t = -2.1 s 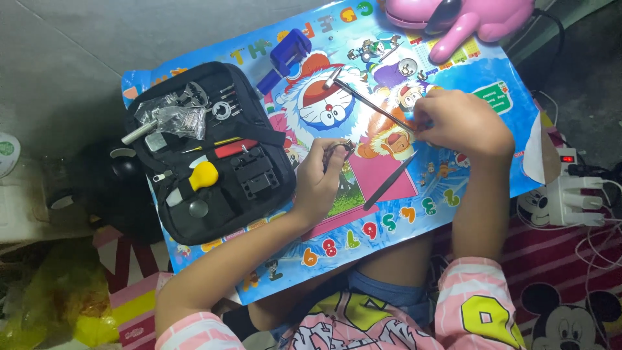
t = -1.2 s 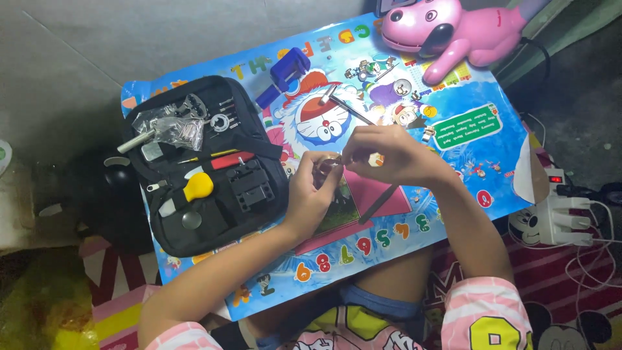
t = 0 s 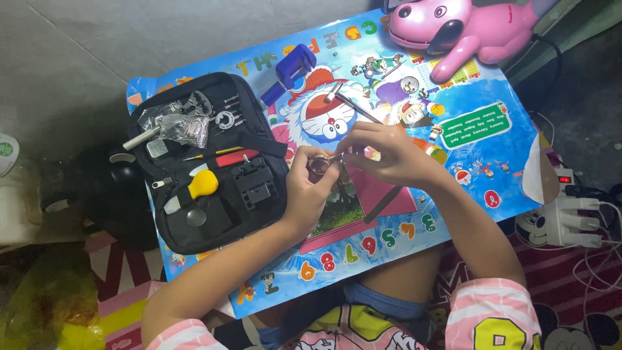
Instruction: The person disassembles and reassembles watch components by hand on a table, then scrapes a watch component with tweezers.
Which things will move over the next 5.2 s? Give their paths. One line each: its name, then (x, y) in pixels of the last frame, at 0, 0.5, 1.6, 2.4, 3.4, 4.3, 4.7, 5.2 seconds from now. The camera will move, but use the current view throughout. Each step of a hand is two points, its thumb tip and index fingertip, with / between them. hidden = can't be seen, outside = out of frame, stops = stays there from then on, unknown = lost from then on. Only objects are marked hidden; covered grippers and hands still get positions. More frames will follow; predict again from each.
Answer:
metal wristwatch: (321, 164) (320, 163) (321, 164) (298, 156) (306, 155) (315, 161) stops
left hand: (338, 165)/(328, 162) (339, 163)/(322, 157) (341, 163)/(314, 158) (322, 146)/(287, 145) (327, 150)/(296, 147) (337, 158)/(309, 150) stops
right hand: (345, 156)/(340, 155) (348, 152)/(341, 147) (349, 156)/(345, 153) (339, 153)/(342, 149) (332, 144)/(335, 140) (353, 125)/(344, 128) (340, 151)/(332, 156) (341, 144)/(334, 149)

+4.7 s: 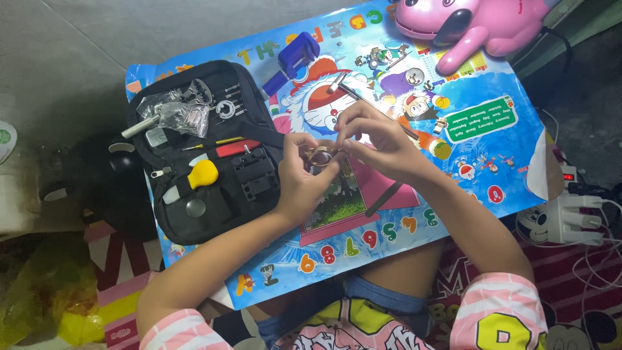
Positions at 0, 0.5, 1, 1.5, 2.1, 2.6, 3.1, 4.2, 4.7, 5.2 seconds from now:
left hand: (343, 157)/(315, 146) (342, 154)/(314, 145) (340, 152)/(311, 144) (340, 153)/(312, 145) (338, 153)/(310, 145) (333, 145)/(306, 140) (336, 144)/(307, 139) (340, 148)/(310, 144) (340, 150)/(316, 144) (346, 150)/(329, 146)

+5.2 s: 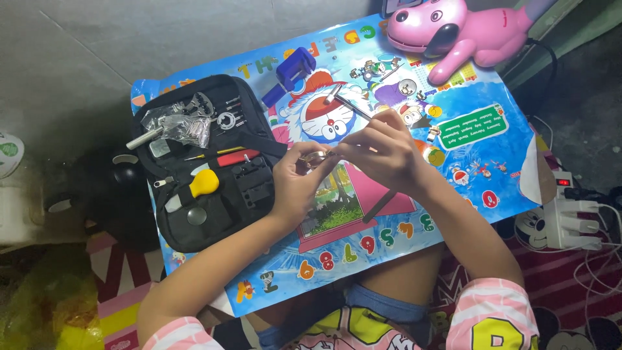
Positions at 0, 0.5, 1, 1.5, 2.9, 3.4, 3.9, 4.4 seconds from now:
metal wristwatch: (314, 158) (314, 158) (316, 159) (337, 183) stops
small metal hammer: (359, 112) (359, 112) (359, 112) (359, 112) (387, 186) (375, 196) stops
left hand: (343, 158)/(327, 154) (342, 157)/(331, 153) (340, 157)/(333, 153) (357, 191)/(355, 180) (346, 181)/(337, 164) stops
right hand: (335, 147)/(338, 151) (336, 146)/(338, 150) (336, 149)/(336, 146) (390, 95)/(390, 92) (416, 206)/(401, 189) (405, 212)/(389, 196) stops

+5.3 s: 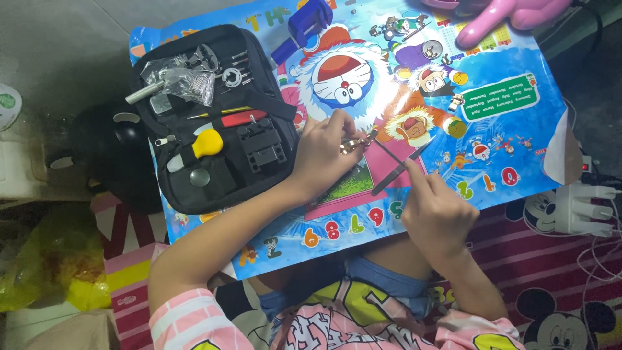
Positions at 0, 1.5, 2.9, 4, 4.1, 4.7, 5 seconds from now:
metal wristwatch: (351, 146) (351, 143) (331, 127) (351, 135) (349, 133) (348, 130) (346, 124)
small metal hammer: (393, 156) (393, 159) (333, 94) stops
left hand: (365, 144)/(353, 133) (364, 143)/(353, 132) (360, 125)/(336, 119) (363, 138)/(361, 131) (361, 137)/(361, 131) (358, 128)/(359, 128) (353, 123)/(356, 123)
right hand: (426, 176)/(405, 158) (419, 180)/(402, 163) (354, 118)/(351, 115) (450, 10)/(446, 10) (455, 16)/(448, 12) (420, 32)/(418, 18) (417, 30)/(418, 20)

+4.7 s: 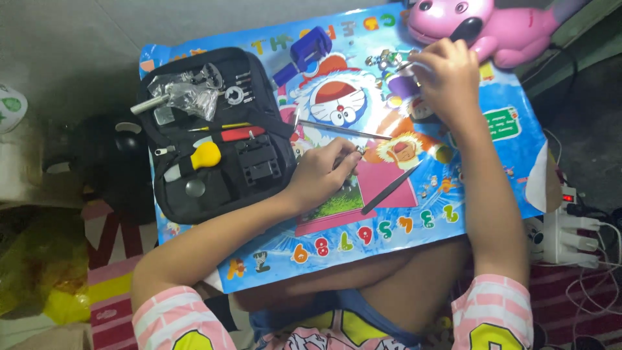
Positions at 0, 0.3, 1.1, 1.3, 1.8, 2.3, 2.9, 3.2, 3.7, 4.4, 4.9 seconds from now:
metal wristwatch: (346, 157) (344, 151) (340, 146) stops
left hand: (355, 156)/(356, 155) (350, 151)/(353, 150) (337, 136)/(347, 143) (338, 136)/(350, 145) (337, 137)/(351, 145) (342, 138)/(354, 146) (341, 140)/(353, 145) (340, 138)/(353, 143) (336, 134)/(349, 140) (342, 139)/(350, 142) (343, 141)/(350, 145)
right hand: (414, 69)/(412, 57) (411, 67)/(412, 59) (356, 144)/(350, 145) (359, 137)/(357, 142) (362, 135)/(363, 141) (369, 133)/(369, 138) (360, 143)/(365, 148) (358, 142)/(361, 148) (355, 146)/(352, 156) (368, 151)/(359, 147) (357, 152)/(361, 156)

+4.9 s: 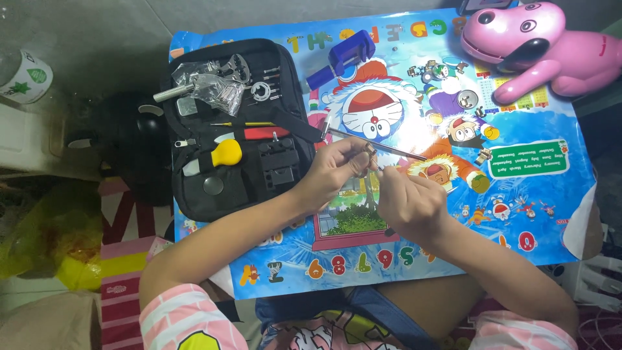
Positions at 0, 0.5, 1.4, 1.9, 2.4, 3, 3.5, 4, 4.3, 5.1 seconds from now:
metal wristwatch: (369, 158) (368, 158) (369, 158) (369, 159) (340, 138) (343, 137) (345, 140) (346, 144) (350, 149) (465, 136)
small metal hammer: (375, 145) (375, 145) (375, 145) (375, 145) (375, 145) (375, 145) (362, 127) (374, 120) stops
left hand: (371, 154)/(377, 159) (369, 154)/(377, 159) (370, 156)/(375, 159) (376, 162)/(374, 156) (339, 131)/(345, 133) (344, 135)/(349, 141) (345, 136)/(348, 140) (357, 143)/(358, 143) (364, 146)/(364, 148) (363, 152)/(371, 137)
right hand: (385, 170)/(388, 174) (379, 172)/(383, 178) (388, 165)/(380, 183) (391, 158)/(383, 186) (361, 191)/(374, 190) (356, 181)/(363, 185) (377, 127)/(380, 128) (376, 144)/(386, 136) (390, 148)/(406, 152) (488, 119)/(486, 117)

